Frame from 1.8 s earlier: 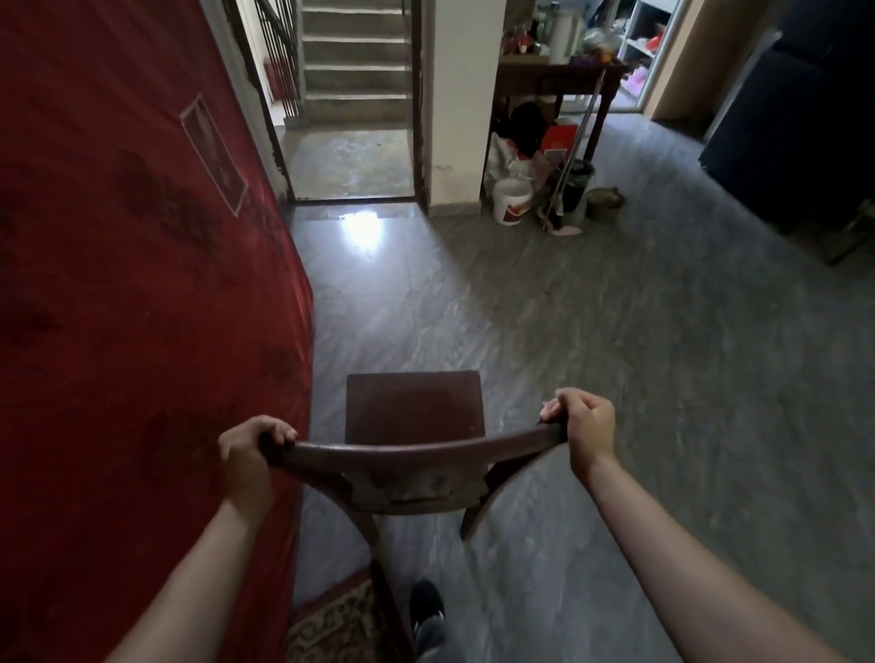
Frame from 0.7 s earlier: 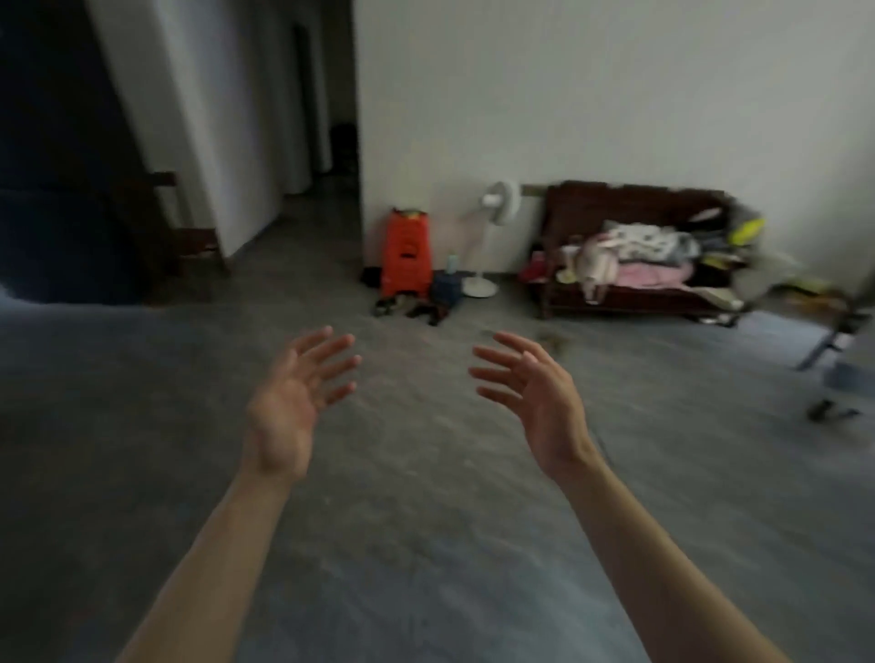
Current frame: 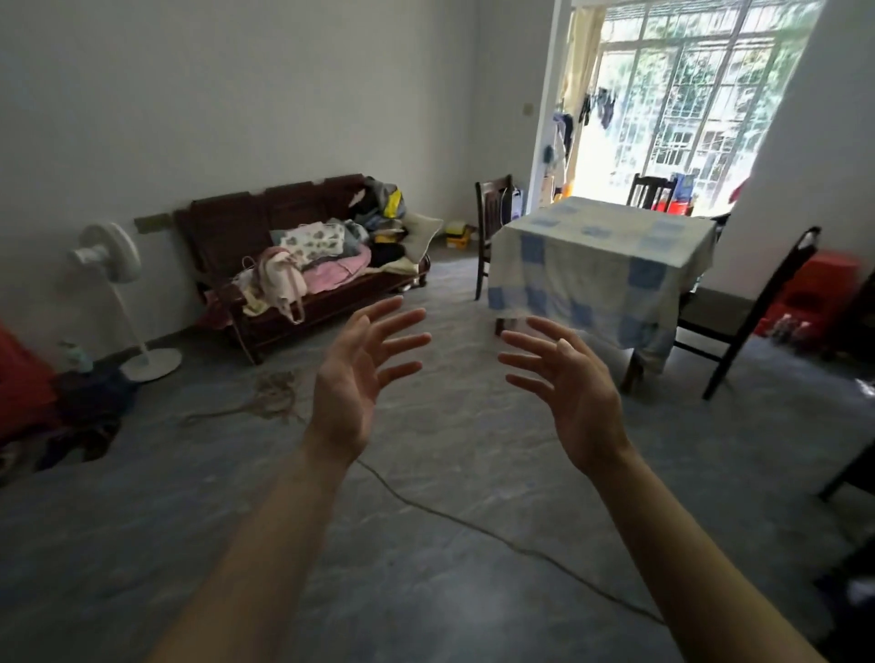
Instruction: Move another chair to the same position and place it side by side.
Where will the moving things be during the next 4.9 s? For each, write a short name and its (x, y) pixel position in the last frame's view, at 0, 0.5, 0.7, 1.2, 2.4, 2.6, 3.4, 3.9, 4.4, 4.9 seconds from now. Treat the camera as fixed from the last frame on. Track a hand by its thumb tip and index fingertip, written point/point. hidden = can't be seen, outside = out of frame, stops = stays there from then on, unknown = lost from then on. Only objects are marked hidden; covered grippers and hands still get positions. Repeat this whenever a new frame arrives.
dark wooden chair with carved back: (731, 314) (731, 314) (731, 314) (731, 314) (731, 314) (731, 314) (731, 314) (731, 314) (734, 311) (765, 307)
left hand: (363, 310)/(404, 296) (478, 226)/(501, 225) (541, 208)/(562, 209) (692, 184)/(708, 186) (844, 192)/(850, 193) (842, 194)/(846, 196) (806, 216)/(800, 216) (805, 240)/(798, 242) (801, 248)/(807, 247) (835, 232)/(840, 229)
right hand: (559, 340)/(530, 319) (610, 250)/(598, 238) (676, 238)/(669, 229) (806, 210)/(801, 204) outside outside (830, 206)/(818, 208) (805, 229)/(802, 228) (807, 230)/(812, 230) (802, 205)/(807, 207)

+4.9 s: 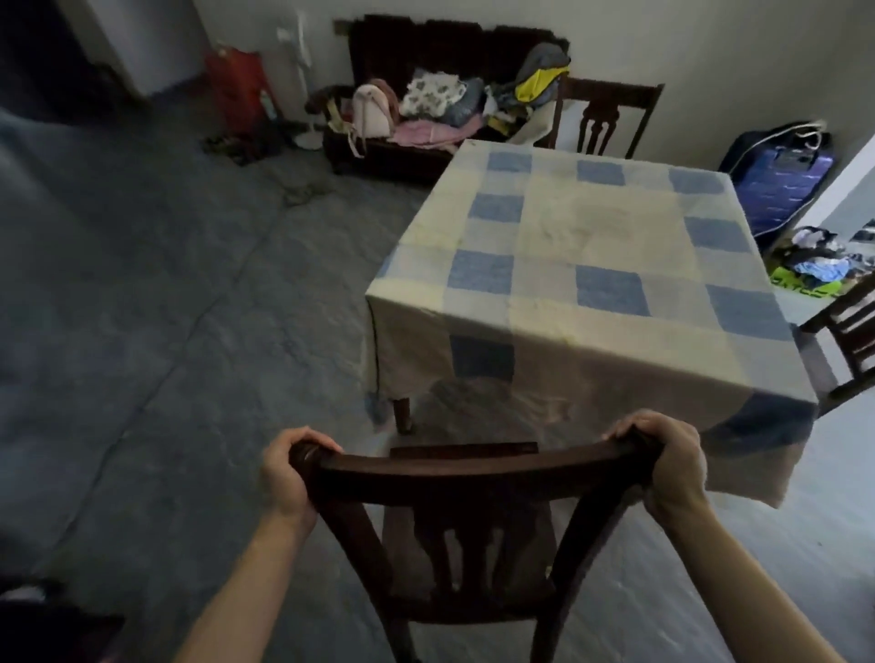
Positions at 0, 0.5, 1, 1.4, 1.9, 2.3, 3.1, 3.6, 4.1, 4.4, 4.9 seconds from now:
dark wooden chair with carved back: (472, 533) (272, 504) (69, 380) outside outside outside outside outside outside outside outside
left hand: (303, 429)/(334, 449) outside outside outside outside outside outside outside outside outside outside
right hand: (632, 426)/(616, 440) (322, 323)/(316, 343) (43, 169)/(39, 183) outside outside outside outside outside outside outside outside

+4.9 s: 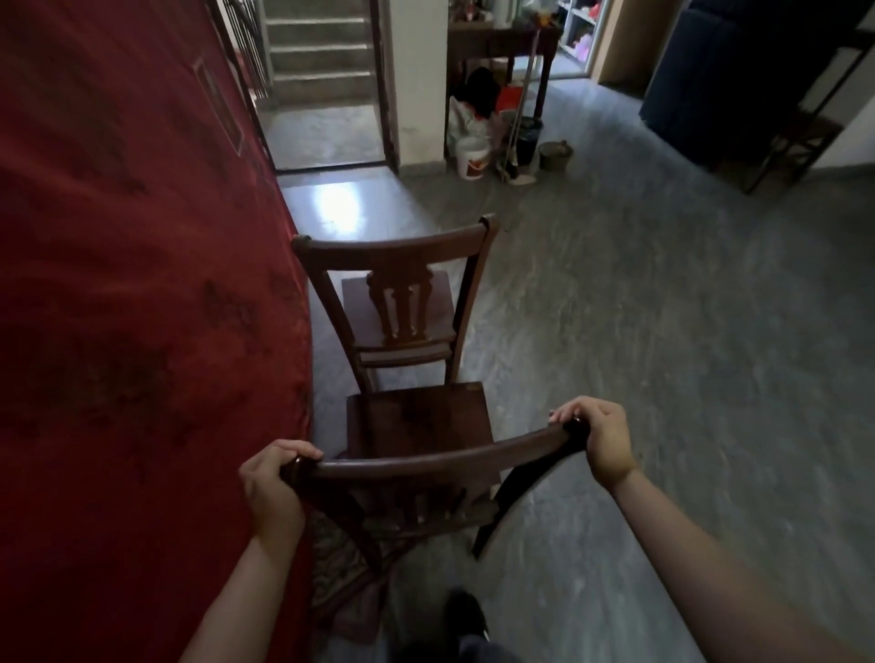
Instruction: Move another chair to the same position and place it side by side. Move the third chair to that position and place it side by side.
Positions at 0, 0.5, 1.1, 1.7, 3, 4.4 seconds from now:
dark wooden chair with carved back: (424, 476) (430, 493) (436, 468) stops
left hand: (292, 454)/(317, 453) (312, 518)/(337, 511) (423, 384)/(454, 372) outside unknown
right hand: (571, 411)/(560, 424) (592, 456)/(580, 466) (687, 407)/(668, 400) unknown

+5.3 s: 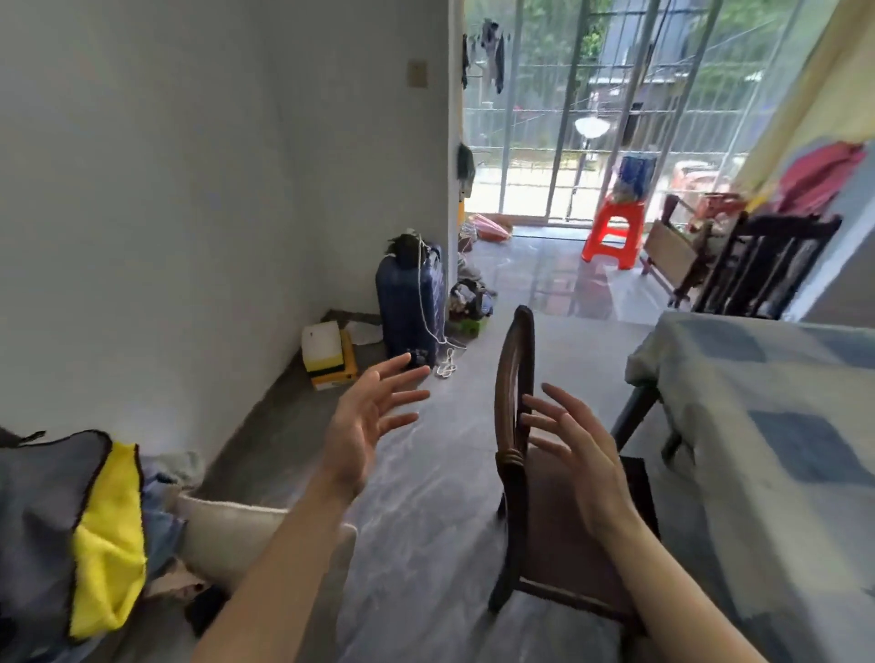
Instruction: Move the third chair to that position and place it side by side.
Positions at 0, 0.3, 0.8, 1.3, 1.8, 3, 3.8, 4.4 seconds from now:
dark wooden chair with carved back: (547, 499) (547, 499) (547, 499) (547, 499) (547, 499) outside hidden hidden
left hand: (382, 367)/(412, 360) (398, 285)/(428, 291) (486, 262)/(510, 272) (535, 282)/(548, 287) (532, 316)/(541, 324) (678, 484)/(637, 489) unknown
right hand: (557, 413)/(542, 386) (542, 392)/(541, 372) (575, 389)/(582, 370) (560, 427)/(589, 419) (532, 449)/(550, 448) outside unknown

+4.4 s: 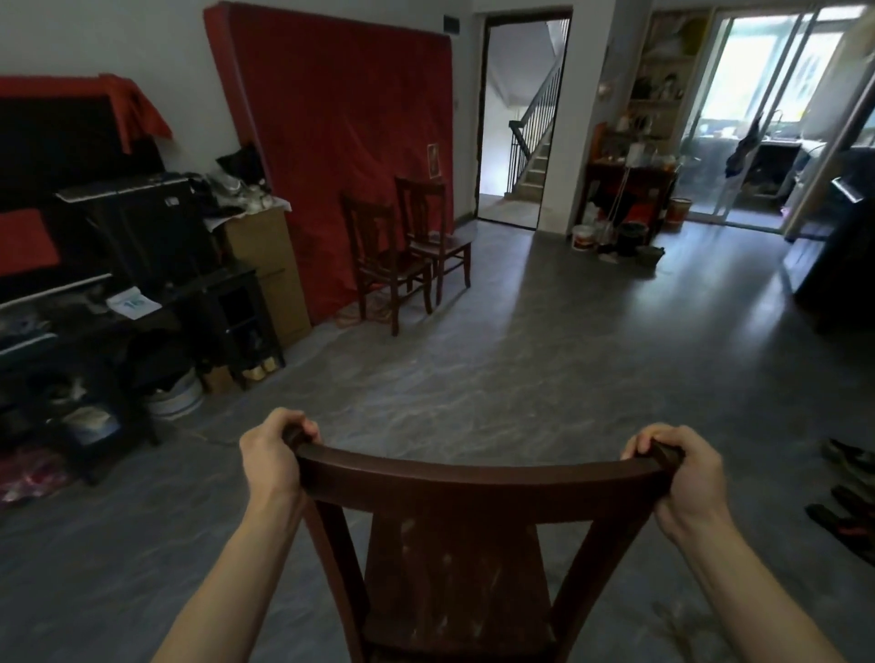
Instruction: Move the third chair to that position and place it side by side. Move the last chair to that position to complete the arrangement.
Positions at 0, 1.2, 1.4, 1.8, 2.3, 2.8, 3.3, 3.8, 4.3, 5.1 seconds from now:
dark wooden chair with carved back: (458, 561) (450, 231) (454, 213) (462, 192) (485, 182) (488, 185) (480, 187) (474, 192) (476, 172) hidden
left hand: (299, 410)/(304, 430) (410, 174)/(412, 173) (419, 165)/(419, 163) (438, 156)/(439, 154) (465, 156)/(466, 156) (470, 166)/(471, 167) (461, 175)/(463, 176) (454, 185)/(456, 187) (488, 155)/(493, 157) (539, 146)/(539, 150)
right hand: (654, 431)/(643, 449) (516, 189)/(507, 187) (514, 177)/(505, 174) (513, 166)/(507, 167) (525, 170)/(520, 169) (524, 178)/(519, 177) (516, 185)/(511, 183) (508, 195)/(502, 193) (513, 166)/(516, 165) (481, 163)/(496, 165)

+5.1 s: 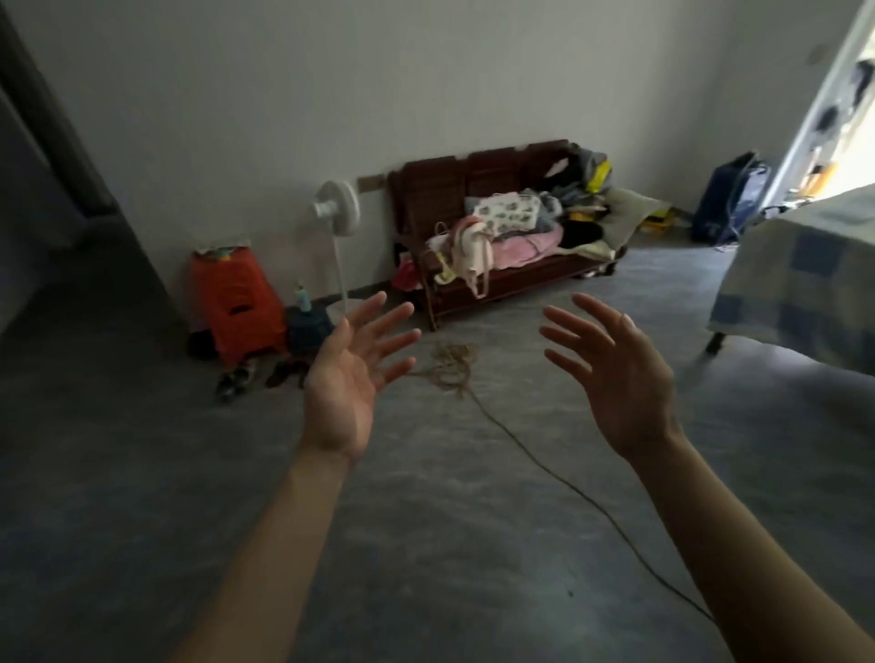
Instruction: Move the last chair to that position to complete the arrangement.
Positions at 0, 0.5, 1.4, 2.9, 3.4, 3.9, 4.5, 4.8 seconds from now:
left hand: (345, 313)/(387, 296) (543, 190)/(566, 184) (629, 92)/(642, 93) (779, 62)/(791, 64) (861, 60)/(874, 62) outside outside outside
right hand: (621, 316)/(576, 296) (717, 205)/(687, 196) (723, 97)/(714, 94) (846, 64)/(845, 62) outside outside outside outside

